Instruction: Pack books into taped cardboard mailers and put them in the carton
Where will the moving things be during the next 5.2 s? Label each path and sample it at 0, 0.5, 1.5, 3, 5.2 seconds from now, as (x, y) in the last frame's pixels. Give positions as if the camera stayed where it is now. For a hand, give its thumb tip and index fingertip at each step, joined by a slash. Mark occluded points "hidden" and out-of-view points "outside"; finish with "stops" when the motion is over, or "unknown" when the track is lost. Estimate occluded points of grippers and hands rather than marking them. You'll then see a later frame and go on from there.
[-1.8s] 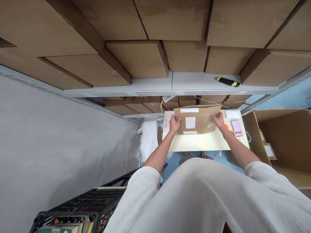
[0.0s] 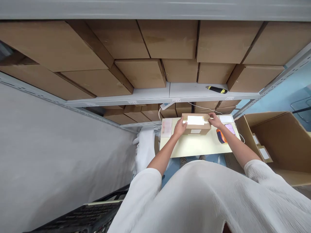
small cardboard box with white labels: (196, 123) (200, 123) (196, 129) (192, 128) (195, 131)
orange and blue tape dispenser: (221, 136) (221, 136) (221, 136) (217, 126) (204, 121)
left hand: (186, 122)/(184, 116) (190, 123)/(188, 116) (190, 130)/(190, 123) (195, 133)/(195, 127) (195, 121)/(191, 117)
right hand: (207, 119)/(208, 115) (209, 120)/(210, 114) (205, 125)/(204, 119) (218, 130)/(218, 129) (206, 126)/(208, 121)

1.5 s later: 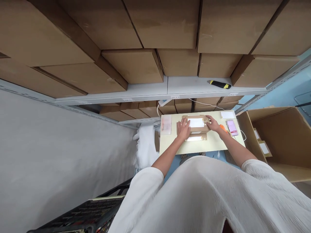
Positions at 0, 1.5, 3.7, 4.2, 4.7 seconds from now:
orange and blue tape dispenser: (223, 130) (217, 124) (205, 119) (200, 118) (195, 119)
left hand: (190, 128)/(190, 121) (196, 131)/(196, 124) (196, 119)/(191, 115) unknown
right hand: (206, 122)/(205, 116) (220, 128)/(219, 126) (207, 124)/(209, 119) (205, 123)/(206, 119) (200, 124)/(200, 119)

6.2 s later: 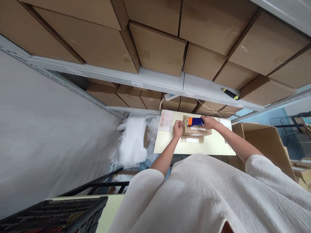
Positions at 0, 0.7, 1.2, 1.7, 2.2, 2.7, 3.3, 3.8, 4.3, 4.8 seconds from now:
orange and blue tape dispenser: (195, 122) (195, 123) (210, 124) (224, 128) (216, 127) (214, 127) (217, 131) (216, 135) stops
left hand: (183, 126)/(182, 123) (189, 130)/(188, 117) (187, 130)/(190, 118) (186, 129)/(190, 119) (191, 132)/(190, 118) (192, 132)/(192, 118) (191, 131)/(191, 120) (191, 132)/(191, 122) (197, 130)/(197, 122) (192, 122)/(186, 114)
right hand: (201, 127)/(201, 122) (201, 127)/(200, 122) (215, 129)/(214, 124) (229, 132)/(228, 129) (222, 132)/(219, 126) (216, 132)/(215, 125) (219, 132)/(220, 133) (216, 139)/(215, 137) (199, 131)/(200, 123) (207, 125)/(211, 119)

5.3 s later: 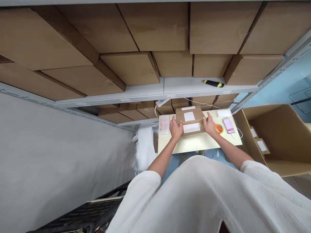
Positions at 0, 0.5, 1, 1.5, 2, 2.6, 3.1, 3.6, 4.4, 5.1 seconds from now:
thin pale pink book: (164, 125) (164, 125) (164, 125) (164, 125) (164, 125) (164, 125) (164, 125) (164, 125) (165, 124) (161, 113)
left hand: (180, 122)/(174, 116) (182, 127)/(176, 119) (178, 117)/(171, 115) (177, 121)/(171, 119) (182, 123)/(187, 120) (183, 136)/(181, 124) (182, 132)/(179, 122) unknown
right hand: (204, 117)/(207, 111) (203, 122)/(204, 118) (202, 115)/(205, 111) (202, 118)/(203, 116) (192, 122)/(189, 121) (197, 132)/(197, 117) (196, 131)/(194, 115) stops

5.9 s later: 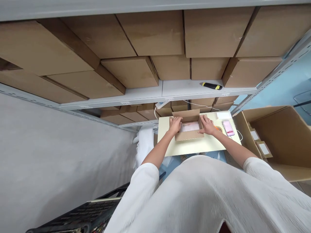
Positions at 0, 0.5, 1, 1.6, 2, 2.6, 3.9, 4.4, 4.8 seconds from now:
orange and blue tape dispenser: (218, 130) (218, 130) (218, 130) (218, 130) (218, 130) (214, 130) (191, 117) (189, 117) (193, 117)
left hand: (180, 123)/(183, 120) (175, 125)/(170, 117) (182, 135)/(179, 123) (180, 127)/(178, 115) (178, 130)/(182, 123) stops
right hand: (197, 131)/(200, 115) (203, 117)/(206, 109) unknown

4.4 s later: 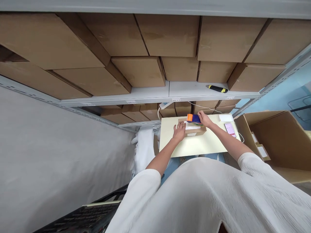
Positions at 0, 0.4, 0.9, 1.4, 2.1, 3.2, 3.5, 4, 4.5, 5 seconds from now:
orange and blue tape dispenser: (194, 118) (198, 119) (204, 120) (201, 120) (199, 122) (194, 121) (191, 122) (190, 122) (191, 123) (203, 121)
left hand: (184, 131)/(186, 123) (183, 131)/(186, 123) (184, 127)/(187, 123) (195, 121)/(195, 115) unknown
right hand: (198, 113)/(198, 116) (198, 125)/(200, 118) (203, 125)/(204, 120) (202, 125)/(203, 120) (203, 126)/(201, 122) (201, 125)/(200, 120) (199, 125)/(197, 120) (199, 125)/(197, 120) (199, 127)/(197, 121) (211, 124)/(207, 120)

